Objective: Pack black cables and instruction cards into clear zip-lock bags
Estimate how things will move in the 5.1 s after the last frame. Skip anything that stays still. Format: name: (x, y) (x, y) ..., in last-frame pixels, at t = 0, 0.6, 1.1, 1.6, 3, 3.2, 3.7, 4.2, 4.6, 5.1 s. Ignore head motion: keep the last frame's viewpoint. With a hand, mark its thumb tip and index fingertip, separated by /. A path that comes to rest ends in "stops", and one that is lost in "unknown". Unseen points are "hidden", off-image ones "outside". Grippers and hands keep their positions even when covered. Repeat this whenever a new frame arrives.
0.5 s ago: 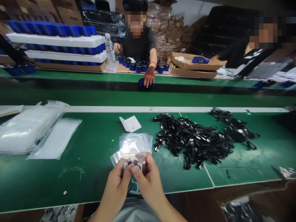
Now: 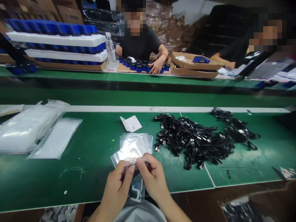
clear zip-lock bag filled with cable and card: (136, 180) (133, 177) (132, 176) (131, 178) hidden hidden hidden hidden hidden hidden
clear zip-lock bag: hidden hidden hidden hidden hidden hidden hidden (114, 162) (122, 162) (121, 166)
left hand: (133, 166)/(135, 170) (130, 166)/(131, 174) (125, 163)/(126, 167) (128, 165)/(130, 170) (104, 202)/(109, 193) (126, 180)/(135, 171) (129, 156)/(125, 153) (117, 146)/(119, 151) (124, 163)/(124, 157) (129, 169)/(131, 165)
right hand: (138, 159)/(141, 171) (137, 165)/(140, 176) (141, 161)/(139, 167) (137, 163)/(136, 168) (145, 146)/(142, 155) (148, 148)/(145, 152) (137, 158)/(136, 162) (140, 154)/(144, 138) (130, 157)/(133, 162) (126, 164)/(127, 169)

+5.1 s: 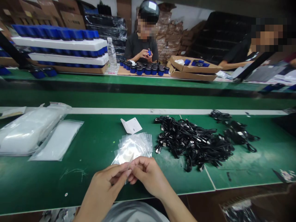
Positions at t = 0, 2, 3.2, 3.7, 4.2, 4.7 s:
clear zip-lock bag: (122, 168) (124, 162) (108, 138) (113, 140) (114, 153) (118, 162)
folded white instruction card: (131, 126) (129, 126) (120, 168) (127, 168) (125, 157) (119, 162)
left hand: (130, 171)/(132, 167) (123, 162)/(122, 170) (107, 146)/(107, 154) (112, 150)/(111, 157) (128, 165)/(129, 170) (130, 179)/(133, 183)
right hand: (127, 166)/(128, 171) (118, 123)/(125, 119) (119, 169)/(121, 161) (131, 171)/(124, 170) (135, 164)/(129, 170) (130, 164)/(127, 168)

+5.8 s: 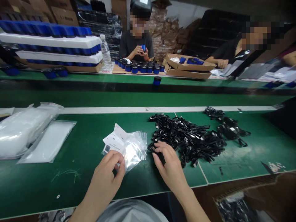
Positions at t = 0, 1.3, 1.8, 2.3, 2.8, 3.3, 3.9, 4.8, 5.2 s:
clear zip-lock bag: (115, 152) (118, 149) (120, 152) (122, 151) (125, 150) (124, 164) (128, 171) (121, 184) (123, 182)
folded white instruction card: (113, 149) (117, 146) (118, 149) (121, 150) (123, 150) (120, 168) (124, 174) (117, 190) (119, 183)
coiled black USB cable: (158, 152) (129, 165) (132, 174) (131, 166) (126, 151) (125, 162) (127, 171) (121, 191) (124, 183)
left hand: (124, 161)/(123, 168) (124, 165)/(124, 171) (122, 169)/(124, 172) (126, 170)/(128, 175) (126, 172)/(130, 174) (112, 150)/(118, 150) (116, 158)/(122, 157) (129, 181)/(130, 168) (124, 162)/(128, 163)
right hand: (156, 154)/(155, 153) (133, 168)/(123, 162) (134, 186)/(123, 173) (132, 176)/(124, 168) (135, 162)/(134, 167) (139, 158)/(139, 165) (132, 168)/(144, 176) (129, 185)/(131, 185) (134, 163)/(137, 167)

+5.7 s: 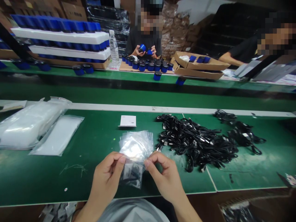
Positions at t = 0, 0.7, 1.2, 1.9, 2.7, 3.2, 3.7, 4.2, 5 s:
clear zip-lock bag: (133, 173) (133, 169) (137, 170) (137, 172) (125, 179) (125, 174) hidden hidden hidden
folded white instruction card: (131, 174) (134, 173) (136, 172) (136, 174) (122, 182) (124, 175) hidden hidden hidden
coiled black USB cable: (134, 176) (136, 175) (138, 174) (137, 175) (127, 183) (127, 171) hidden hidden hidden
clear zip-lock bag: hidden hidden hidden hidden hidden hidden (149, 149) (143, 161) (96, 217)
left hand: (124, 157)/(125, 162) (126, 162)/(129, 170) (127, 161)/(131, 164) (131, 165)/(133, 170) (124, 157)/(127, 159) (128, 163)/(133, 159) unknown
right hand: (146, 159)/(149, 170) (131, 167)/(127, 173) (144, 161)/(144, 169) (142, 165)/(141, 172) (132, 169)/(134, 171) (136, 161)/(138, 168) (150, 153)/(153, 143) (147, 157)/(147, 163) outside

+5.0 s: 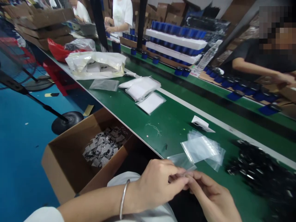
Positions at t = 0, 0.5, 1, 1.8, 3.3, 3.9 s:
clear zip-lock bag: (181, 164) (181, 147) (172, 124) (185, 135) (185, 106) (188, 107)
folded white instruction card: (201, 123) (201, 123) (201, 123) (196, 124) (184, 136) (186, 137)
left hand: (187, 178)/(189, 185) (183, 158)/(182, 169) (176, 130)/(174, 137) (187, 140)/(183, 147) (184, 110)/(182, 117) (185, 113)/(185, 117)
right hand: (186, 178)/(184, 178) (189, 166)/(182, 159) (190, 136)/(183, 140) (202, 116)/(197, 122) (184, 143)/(204, 129) (189, 139)/(190, 136)

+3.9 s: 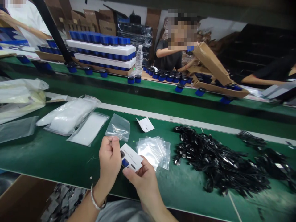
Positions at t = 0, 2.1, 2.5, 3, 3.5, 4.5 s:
clear zip-lock bag: (118, 128) (135, 154) (136, 149) (134, 150) (141, 151) (142, 160)
folded white instruction card: (130, 158) (133, 156) (134, 148) (132, 150) (139, 153) hidden
coiled black USB cable: hidden hidden (214, 143) (148, 164) (151, 174) (146, 169)
left hand: (116, 138)/(118, 142) (139, 170)/(136, 177) (145, 163)/(141, 172) (140, 161)/(140, 167) (139, 169)/(142, 172) (148, 180)/(150, 178)
right hand: (124, 168)/(129, 159) (180, 158)/(177, 159) (210, 143)/(206, 140) (150, 170)/(141, 161) (149, 188)/(141, 162) (148, 165)/(150, 165)

